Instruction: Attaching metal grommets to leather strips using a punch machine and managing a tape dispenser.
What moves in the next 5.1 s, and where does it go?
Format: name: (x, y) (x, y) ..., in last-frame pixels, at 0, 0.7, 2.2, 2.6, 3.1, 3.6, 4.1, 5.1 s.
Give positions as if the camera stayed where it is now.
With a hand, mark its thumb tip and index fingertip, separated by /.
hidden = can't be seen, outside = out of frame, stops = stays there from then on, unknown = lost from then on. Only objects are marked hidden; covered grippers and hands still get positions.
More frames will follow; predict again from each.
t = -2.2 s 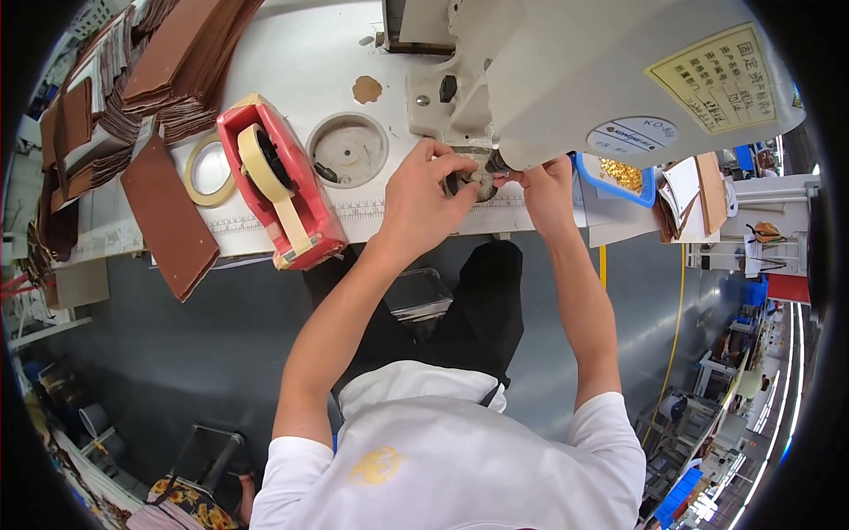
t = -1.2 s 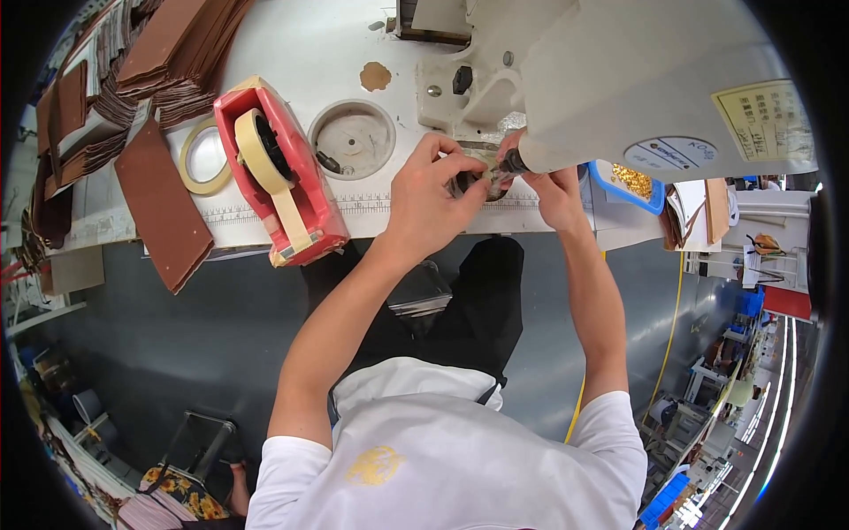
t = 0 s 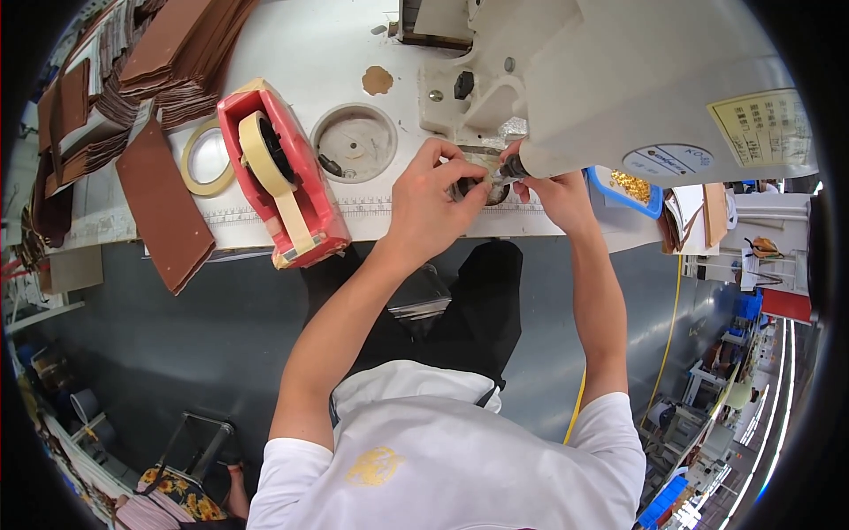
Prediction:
grey metal thread snips: hidden hidden hidden (553, 181) (528, 179) (532, 179) (563, 180) (534, 209)
right hand: (525, 179)/(509, 161) (518, 180)/(510, 159) (524, 177)/(518, 156) (516, 179)/(513, 160) (517, 178)/(517, 159) (515, 180)/(512, 159) (535, 173)/(526, 173) (535, 191)/(522, 184)

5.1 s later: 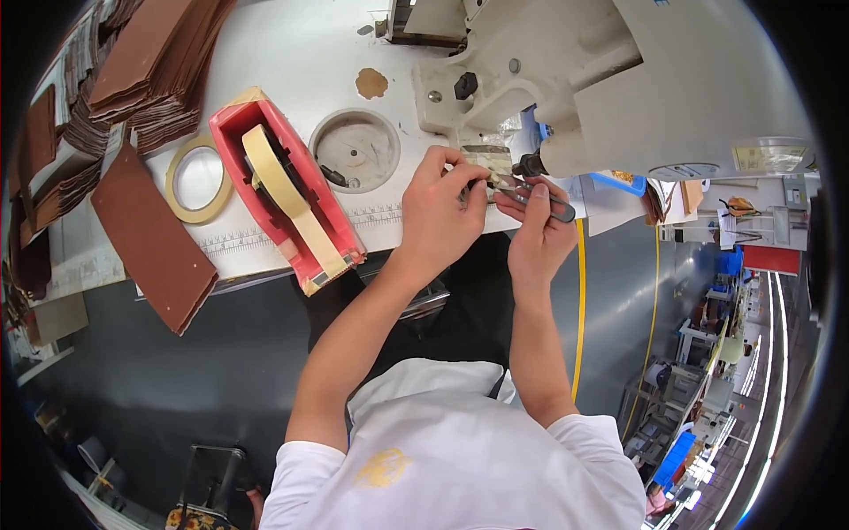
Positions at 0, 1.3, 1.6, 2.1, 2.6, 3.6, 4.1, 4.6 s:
right hand: (538, 185)/(523, 178) (530, 183)/(518, 183) (525, 182)/(517, 182) (517, 188)/(514, 183) (513, 194)/(510, 185) (512, 195)/(510, 182) (514, 196)/(510, 182) (527, 187)/(520, 183)

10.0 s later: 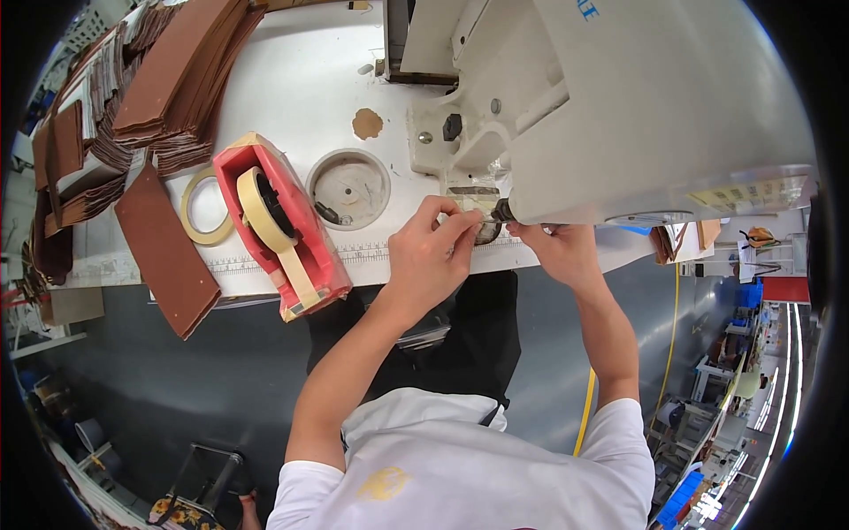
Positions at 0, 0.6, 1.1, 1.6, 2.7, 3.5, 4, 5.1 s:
right hand: (518, 219)/(511, 208) (512, 224)/(514, 215) (512, 226)/(511, 210) (515, 222)/(514, 206) (521, 223)/(515, 210) (542, 215)/(537, 201) (528, 218)/(523, 213) (596, 178)/(599, 168)

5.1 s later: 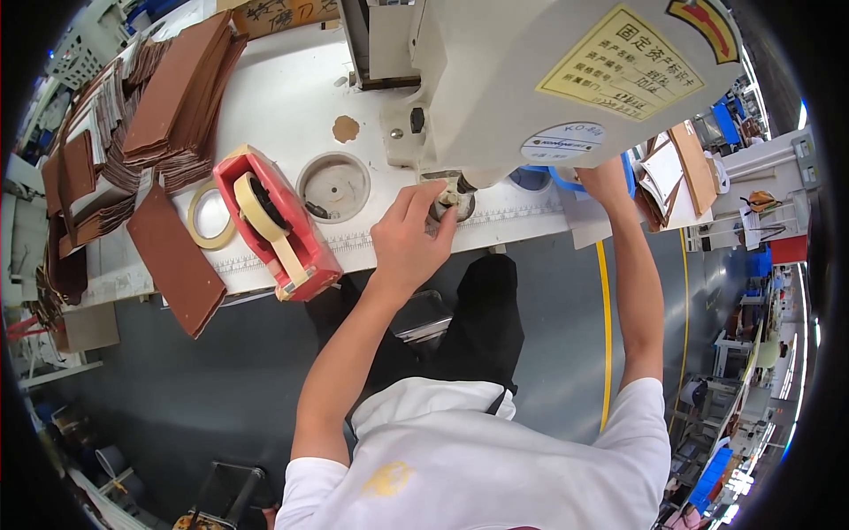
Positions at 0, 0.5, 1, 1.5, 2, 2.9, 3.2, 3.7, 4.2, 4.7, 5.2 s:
grey metal thread snips: hidden (492, 200) (487, 201) (488, 198) (486, 193) (504, 186) (495, 190) (506, 208) (497, 214) (502, 220) (509, 233)
small gold grommet: hidden (453, 199) hidden hidden hidden (455, 197) hidden hidden hidden hidden (416, 234)
left hand: (450, 210)/(441, 185) (450, 212)/(442, 197) (452, 212)/(445, 198) (453, 212)/(447, 194) (455, 211)/(450, 198) (453, 210)/(446, 191) (453, 201)/(450, 195) (440, 202)/(436, 199) (429, 200)/(423, 193) (417, 222)/(415, 226) (406, 225)/(409, 231)
right hand: (568, 152)/(571, 143) (463, 199)/(467, 190) (462, 203)/(465, 195) (464, 198)/(469, 195) (466, 199)/(470, 197) (477, 188)/(477, 183) (476, 198)/(475, 194) (483, 214)/(479, 210) (477, 213)/(472, 208) (480, 215)/(475, 208) (520, 199)/(488, 217)

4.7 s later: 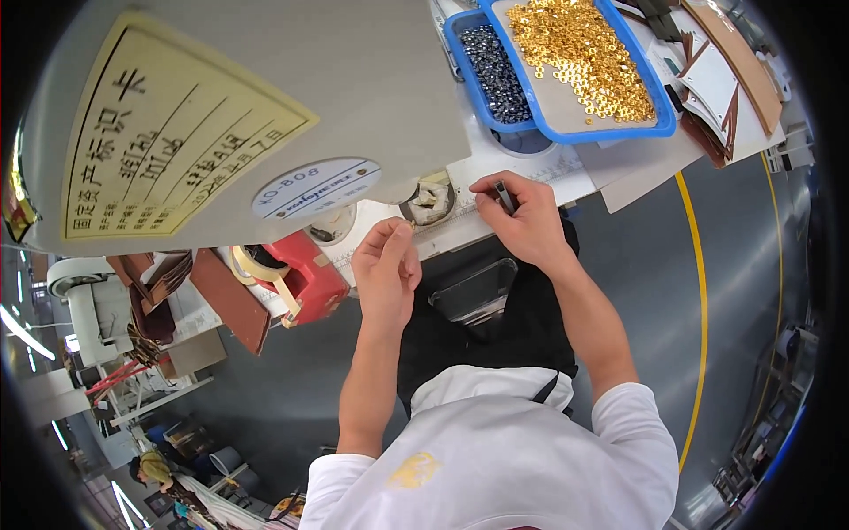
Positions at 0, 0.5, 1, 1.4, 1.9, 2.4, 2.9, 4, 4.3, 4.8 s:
grey metal thread snips: (505, 199) (511, 215) (515, 214) (524, 179) (490, 178) (490, 178) (490, 178) hidden hidden hidden
small gold grommet: hidden (408, 239) (420, 229) (430, 235) (448, 259) (484, 270) hidden hidden hidden hidden
left hand: (403, 227)/(406, 230) (394, 232)/(400, 237) (414, 232)/(417, 219) (418, 236)/(422, 225) (437, 259)/(449, 249) (475, 271)/(476, 266) (420, 210)/(414, 201) (420, 202)/(418, 192) (419, 199)/(410, 190) (422, 189)/(421, 191)
right hand: (481, 198)/(476, 191) (518, 170)/(488, 199) (505, 175)/(500, 210) (525, 182)/(522, 169) (486, 243)/(481, 221) (494, 278)/(495, 271) (569, 104)/(572, 96) (444, 201)/(447, 191) (444, 201)/(448, 191) (442, 203)/(455, 191)

